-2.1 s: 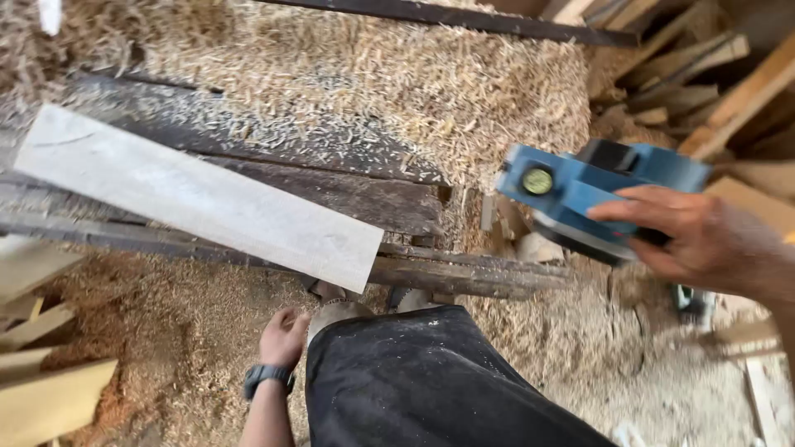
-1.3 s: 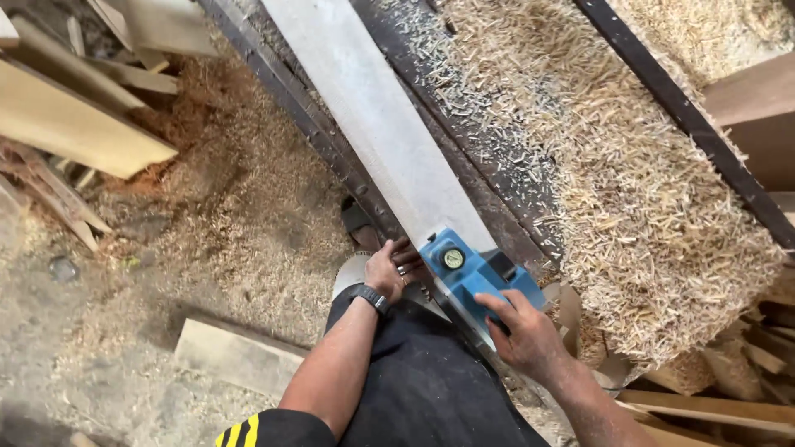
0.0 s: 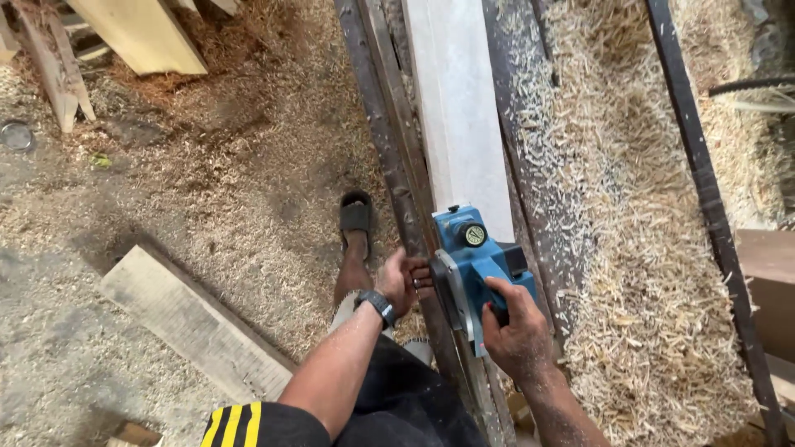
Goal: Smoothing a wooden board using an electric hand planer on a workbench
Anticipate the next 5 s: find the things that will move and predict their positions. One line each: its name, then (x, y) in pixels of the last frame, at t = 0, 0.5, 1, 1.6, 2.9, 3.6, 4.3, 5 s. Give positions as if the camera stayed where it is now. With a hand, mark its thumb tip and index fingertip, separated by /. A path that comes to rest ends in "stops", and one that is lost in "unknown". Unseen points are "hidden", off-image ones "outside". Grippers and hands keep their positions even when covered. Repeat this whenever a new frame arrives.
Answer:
blue electric hand planer: (479, 276) (449, 126) outside (456, 125) (470, 183) outside (444, 179) (446, 102)
pale wooden board: (460, 124) (460, 124) (460, 124) (460, 124) outside (446, 46) (440, 42) (429, 38)
left hand: (402, 249)/(431, 262) (453, 266)/(441, 258) (453, 266)/(440, 266) (414, 272)/(416, 266) outside outside outside outside
right hand: (488, 306)/(488, 281) (457, 142)/(456, 111) outside (463, 136)/(468, 113) (461, 225)/(467, 202) outside (441, 219)/(458, 204) (439, 145)/(462, 125)

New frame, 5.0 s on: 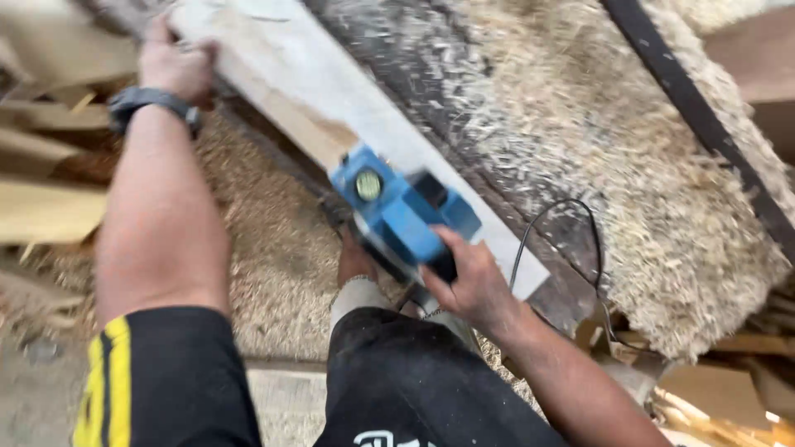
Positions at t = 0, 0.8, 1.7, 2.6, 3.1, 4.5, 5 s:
blue electric hand planer: (402, 216) (505, 320) (312, 122) (242, 68) (325, 152) (523, 264) (442, 190)
pale wooden board: (338, 130) (366, 155) (350, 152) stops
left hand: (209, 42)/(187, 14) (206, 51)/(185, 25) (121, 52)/(177, 42) (463, 245)/(433, 209) (561, 440)/(570, 435) (456, 310)/(466, 287) (456, 327)/(460, 309)
right hand: (423, 269)/(431, 231) (528, 372)/(536, 345) (332, 167)/(338, 136) (239, 61)/(249, 44) (318, 125)/(328, 113) (554, 303)/(553, 261) (469, 212)/(475, 175)

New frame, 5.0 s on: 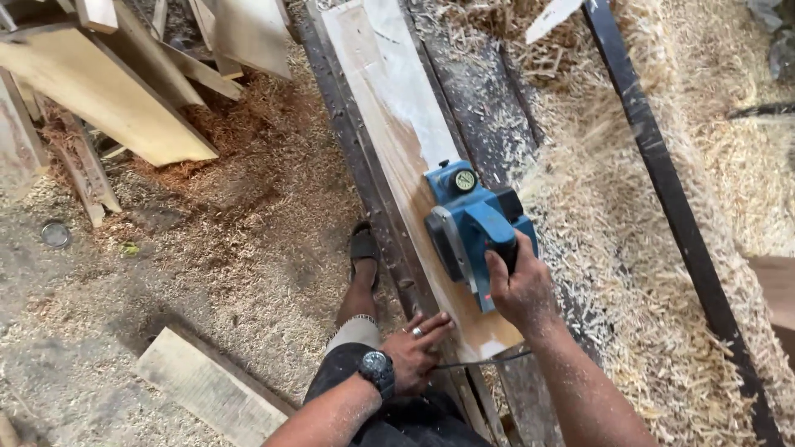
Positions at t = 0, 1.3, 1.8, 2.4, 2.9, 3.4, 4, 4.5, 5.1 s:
blue electric hand planer: (477, 231) outside (454, 223) (510, 383) (495, 355) (491, 336) (445, 249) (431, 221) (388, 140)
right hand: (492, 256)/(509, 233) outside (468, 251)/(481, 216) (523, 445)/(543, 408) (508, 413)/(533, 379) (503, 393)/(532, 357) (455, 283)/(474, 253) (439, 248)/(461, 219) (398, 158)/(417, 130)

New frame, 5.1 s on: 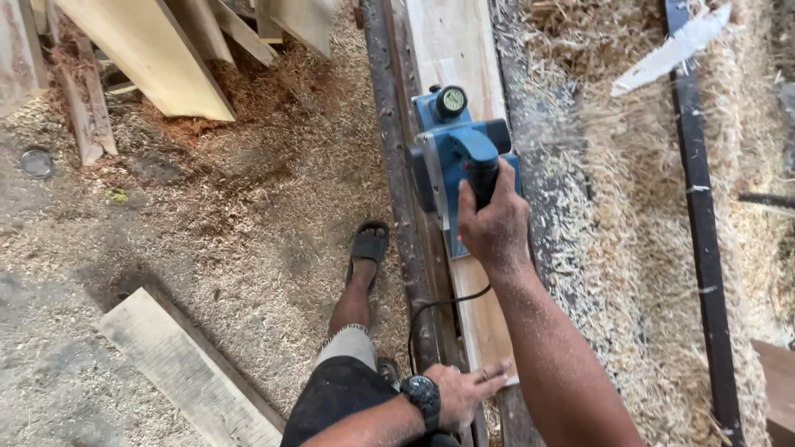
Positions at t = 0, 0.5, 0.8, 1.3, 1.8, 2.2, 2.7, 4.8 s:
blue electric hand planer: (460, 161) (432, 29) outside (491, 180) (530, 390) (528, 383) (522, 304) (503, 166)
left hand: (472, 406)/(508, 374) (454, 365)/(494, 359) (457, 351)/(465, 341) (460, 321)/(446, 314) (437, 395)/(427, 398) (454, 374)/(463, 337) (462, 365)/(461, 350) unknown
right hand: (467, 184)/(493, 158) (444, 26)/(463, 8) outside (512, 177)/(534, 146) outside/(569, 410) (539, 446)/(568, 412) (526, 346)/(552, 316) (507, 184)/(532, 145)

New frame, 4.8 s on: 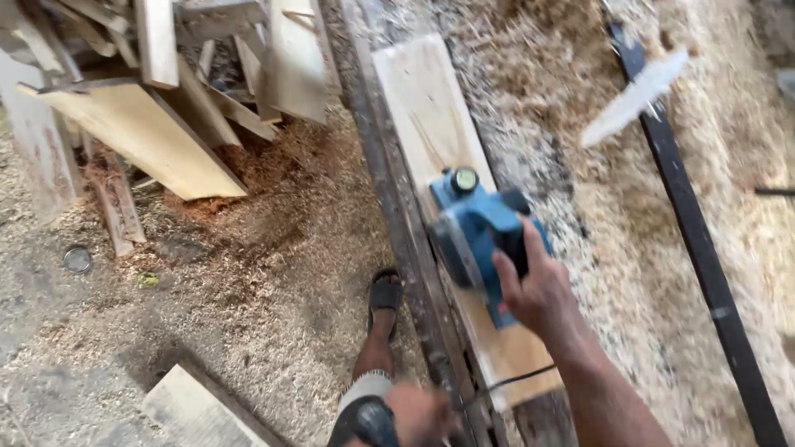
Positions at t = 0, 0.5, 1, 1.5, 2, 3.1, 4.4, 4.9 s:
blue electric hand planer: (484, 238) (564, 435) (560, 440) outside (541, 435) (481, 293) (385, 45) (529, 314)
right hand: (490, 255)/(509, 215) outside/(586, 406) outside/(579, 422) outside outside (487, 314)/(508, 278) (398, 47)/(413, 12) (555, 335)/(582, 293)

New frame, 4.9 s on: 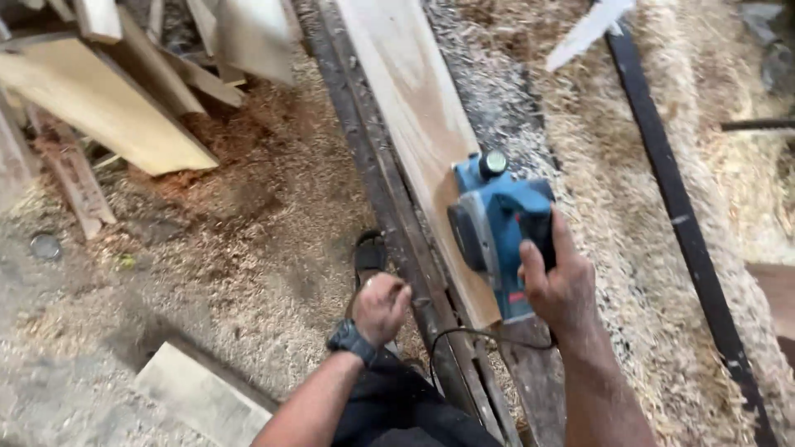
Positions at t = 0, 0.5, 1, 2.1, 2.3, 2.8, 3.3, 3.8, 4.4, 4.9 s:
blue electric hand planer: (502, 231) (546, 334) (530, 284) (412, 21) outside outside (549, 194) outside (657, 424) (637, 372)
pale wooden board: (425, 137) (425, 137) (425, 137) (425, 137) (425, 137) (425, 137) (425, 137) (445, 112) (440, 151) (452, 197)
left hand: (410, 290)/(406, 290) (439, 234)/(419, 212) (439, 239)/(424, 213) (444, 250)/(435, 225) (444, 253)/(429, 232) (433, 258)/(428, 238) (333, 258)/(334, 257) (501, 132)/(417, 107) (452, 160)/(394, 126) (449, 196)/(418, 166)
right hand: (527, 246)/(552, 205) (570, 386)/(599, 352) (552, 330)/(577, 295) (424, 25)/outside outside outside (588, 191)/(566, 230) (654, 446)/outside (654, 433)/(665, 435) (651, 403)/(695, 381)

